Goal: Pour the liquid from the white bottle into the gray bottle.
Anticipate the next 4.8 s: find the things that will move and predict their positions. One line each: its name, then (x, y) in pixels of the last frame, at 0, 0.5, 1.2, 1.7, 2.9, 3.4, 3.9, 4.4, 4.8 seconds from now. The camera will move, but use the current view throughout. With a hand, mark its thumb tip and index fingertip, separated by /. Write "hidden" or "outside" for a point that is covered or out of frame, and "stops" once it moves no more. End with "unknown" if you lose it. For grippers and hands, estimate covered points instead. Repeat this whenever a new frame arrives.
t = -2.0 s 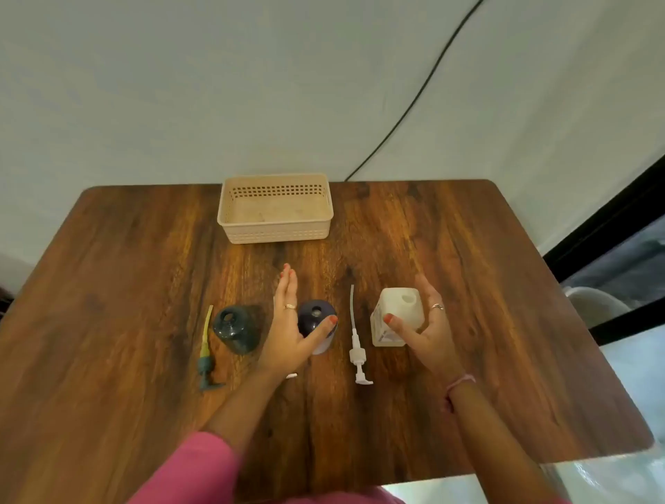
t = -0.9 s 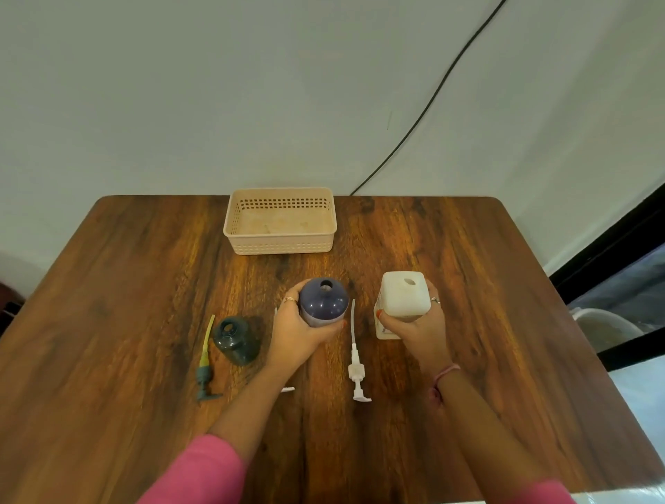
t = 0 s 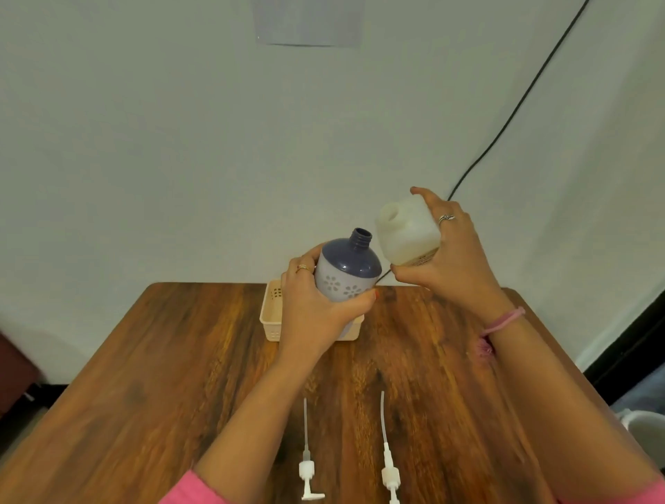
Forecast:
white square bottle: (412, 237) (390, 214) (370, 207) (363, 202) (354, 198) (358, 196) (363, 196) stops
gray bottle with dark top: (346, 274) (323, 256) (299, 254) (293, 250) (285, 249) (289, 248) (293, 249) stops
left hand: (380, 294)/(338, 244) (357, 276)/(314, 225) (336, 275)/(293, 222) (330, 271)/(286, 219) (322, 270)/(277, 218) (325, 269)/(281, 219) (330, 269)/(288, 220) stops
right hand: (393, 269)/(412, 192) (378, 252)/(385, 168) (363, 246)/(365, 154) (359, 243)/(356, 154) (354, 239)/(345, 153) (358, 237)/(348, 154) (363, 236)/(351, 155) stops

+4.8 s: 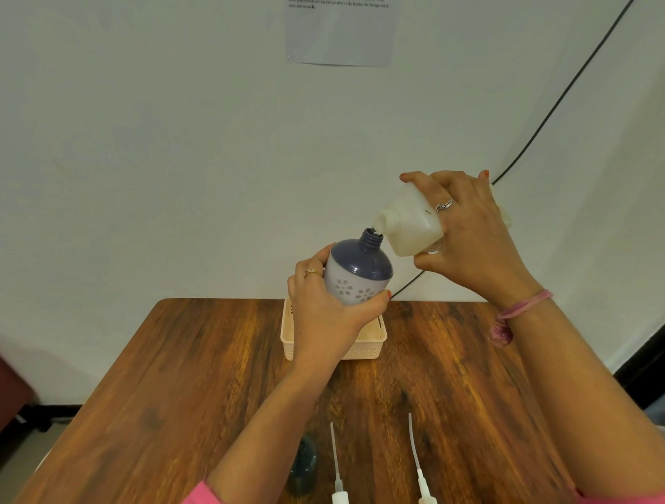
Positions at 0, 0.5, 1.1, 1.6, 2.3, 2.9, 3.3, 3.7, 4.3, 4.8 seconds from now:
white square bottle: (422, 218) (422, 217) (423, 215) (426, 213) (426, 213) (430, 212) (432, 210) (433, 210) (435, 209) (448, 218)
gray bottle with dark top: (357, 276) (359, 276) (360, 275) (364, 275) (365, 276) (369, 276) (369, 274) (372, 274) (373, 274) (386, 281)
left hand: (392, 296)/(340, 246) (396, 295)/(344, 245) (398, 295)/(348, 245) (402, 296)/(352, 244) (404, 295)/(353, 246) (406, 293)/(357, 246) (409, 292)/(357, 244) (411, 291)/(360, 244) (413, 291)/(363, 243) (427, 300)/(371, 251)
right hand: (415, 258)/(407, 178) (415, 256)/(407, 176) (417, 252)/(409, 174) (419, 249)/(413, 172) (420, 248)/(413, 172) (423, 248)/(416, 171) (426, 246)/(418, 169) (427, 247)/(419, 170) (432, 244)/(421, 170) (444, 252)/(436, 178)

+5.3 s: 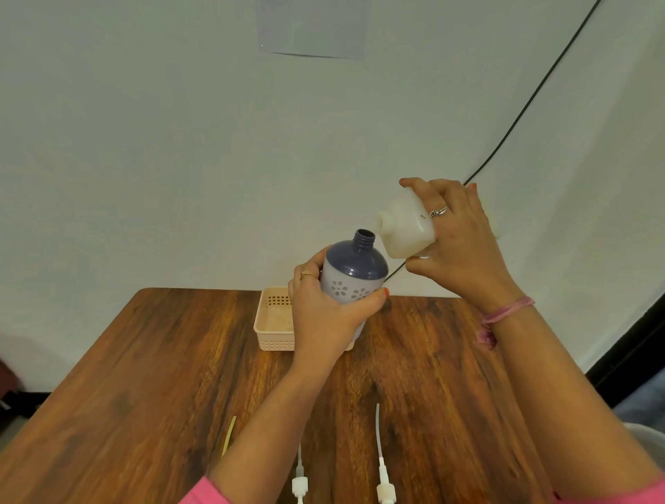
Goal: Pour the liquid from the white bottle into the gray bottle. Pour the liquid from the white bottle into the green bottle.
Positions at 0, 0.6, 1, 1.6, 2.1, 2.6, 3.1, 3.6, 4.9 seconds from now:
white square bottle: (416, 223) (444, 304) (446, 352) (447, 391) (422, 373) (393, 358) (371, 303) (360, 225) (337, 192)
gray bottle with dark top: (352, 277) (351, 354) (352, 408) (344, 436) stops
green translucent bottle: (263, 451) (263, 451) (263, 451) (263, 451) (263, 451) (261, 431) (291, 323) (289, 271) (268, 245)
left hand: (390, 297)/(344, 253) (379, 376)/(340, 333) (377, 433)/(344, 389) (372, 458)/(327, 412) (287, 456)/(229, 398) (281, 446)/(251, 403) (316, 337)/(287, 290) (319, 283)/(283, 231) (304, 262)/(265, 212)
right hand: (409, 260)/(409, 184) (420, 325)/(446, 268) (420, 368)/(450, 320) (421, 404)/(452, 355) (398, 387)/(428, 341) (369, 371)/(401, 325) (350, 328)/(374, 266) (351, 262)/(352, 182) (338, 229)/(322, 152)

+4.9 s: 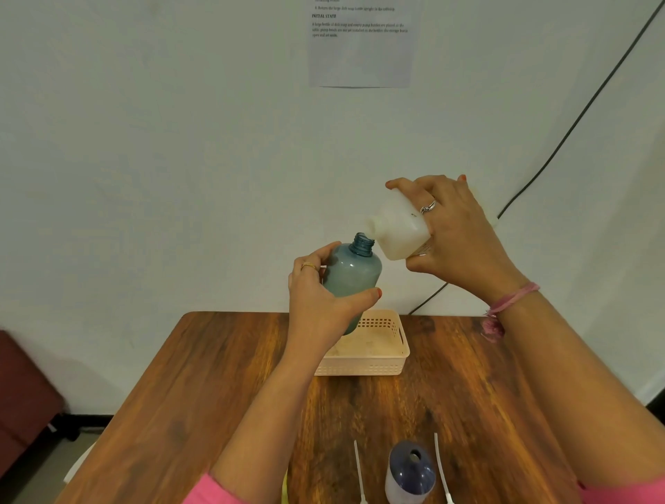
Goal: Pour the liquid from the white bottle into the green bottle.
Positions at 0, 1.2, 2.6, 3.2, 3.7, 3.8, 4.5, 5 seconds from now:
white square bottle: (409, 222) (397, 215) stops
green translucent bottle: (350, 280) (336, 276) stops
left hand: (381, 294)/(343, 245) (368, 289)/(327, 241) stops
right hand: (409, 259)/(394, 184) (402, 249)/(380, 178) stops

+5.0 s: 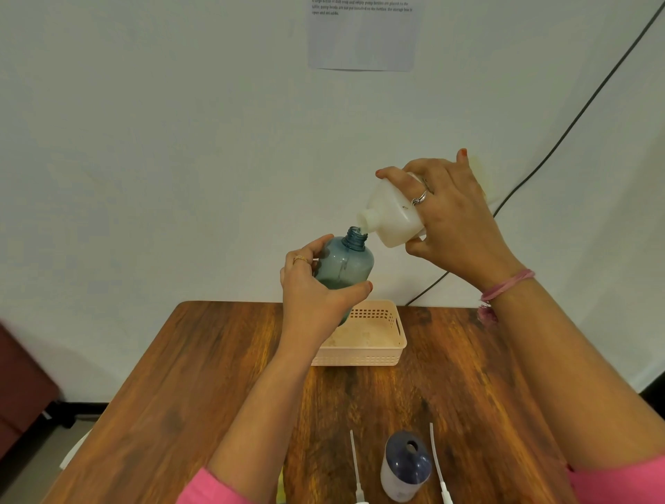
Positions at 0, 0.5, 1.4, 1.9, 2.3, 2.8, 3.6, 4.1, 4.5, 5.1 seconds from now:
white square bottle: (403, 206) (402, 205) (399, 205) (399, 203) (400, 203) (404, 203) (414, 204) (420, 205) (427, 205) (435, 207)
green translucent bottle: (343, 272) (340, 272) (339, 275) (338, 274) (339, 275) (343, 277) (355, 281) (360, 283) (368, 285) (376, 289)
left hand: (372, 286)/(333, 236) (371, 286)/(333, 238) (370, 289)/(330, 239) (369, 290)/(327, 240) (371, 290)/(330, 239) (376, 292)/(334, 243) (387, 297)/(343, 246) (393, 298)/(348, 247) (402, 301)/(358, 249) (409, 305)/(364, 253)
right hand: (410, 239)/(388, 170) (407, 238)/(384, 169) (406, 237)/(380, 172) (406, 233)/(381, 169) (409, 230)/(382, 168) (413, 227)/(384, 168) (422, 220)/(395, 168) (426, 220)/(401, 168) (432, 218)/(409, 170) (436, 216)/(417, 171)

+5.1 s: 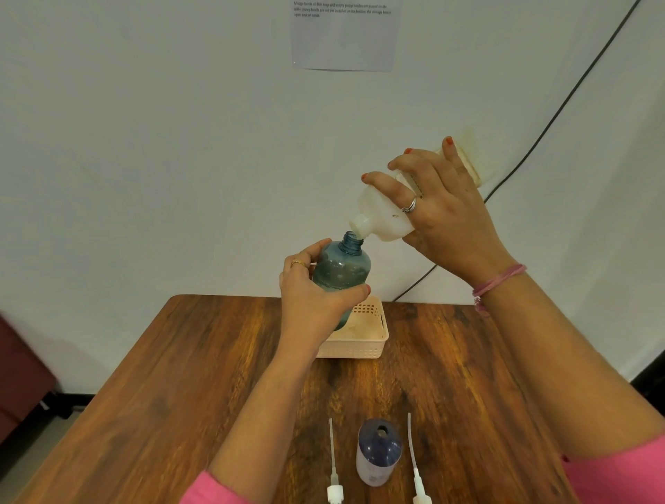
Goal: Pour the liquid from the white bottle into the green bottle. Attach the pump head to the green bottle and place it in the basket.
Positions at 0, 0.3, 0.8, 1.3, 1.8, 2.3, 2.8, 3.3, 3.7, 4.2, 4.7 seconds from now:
white square bottle: (397, 198) (397, 205) (392, 206) (380, 202) (360, 234) (367, 281) (384, 317) (402, 350) (425, 373) (475, 439) (487, 459)
green translucent bottle: (341, 275) (341, 278) (336, 279) (327, 277) (304, 286) (289, 347) (301, 408) (307, 430) (305, 437) (314, 442) (314, 442)
left hand: (371, 290)/(330, 241) (373, 292)/(331, 244) (367, 295)/(327, 246) (356, 293)/(319, 244) (328, 300)/(292, 255) (308, 363)/(282, 316) (316, 434)/(300, 390) (319, 454)/(302, 414) (314, 463)/(282, 414) (312, 487)/(276, 454) (328, 491)/(293, 457)
right hand: (401, 208)/(377, 165) (411, 219)/(381, 170) (398, 206)/(373, 173) (385, 198)/(357, 171) (360, 265)/(351, 196) (338, 302)/(374, 244) (353, 335)/(395, 283) (373, 363)/(416, 317) (397, 383)/(440, 339) (452, 449)/(487, 408) (467, 475)/(496, 431)

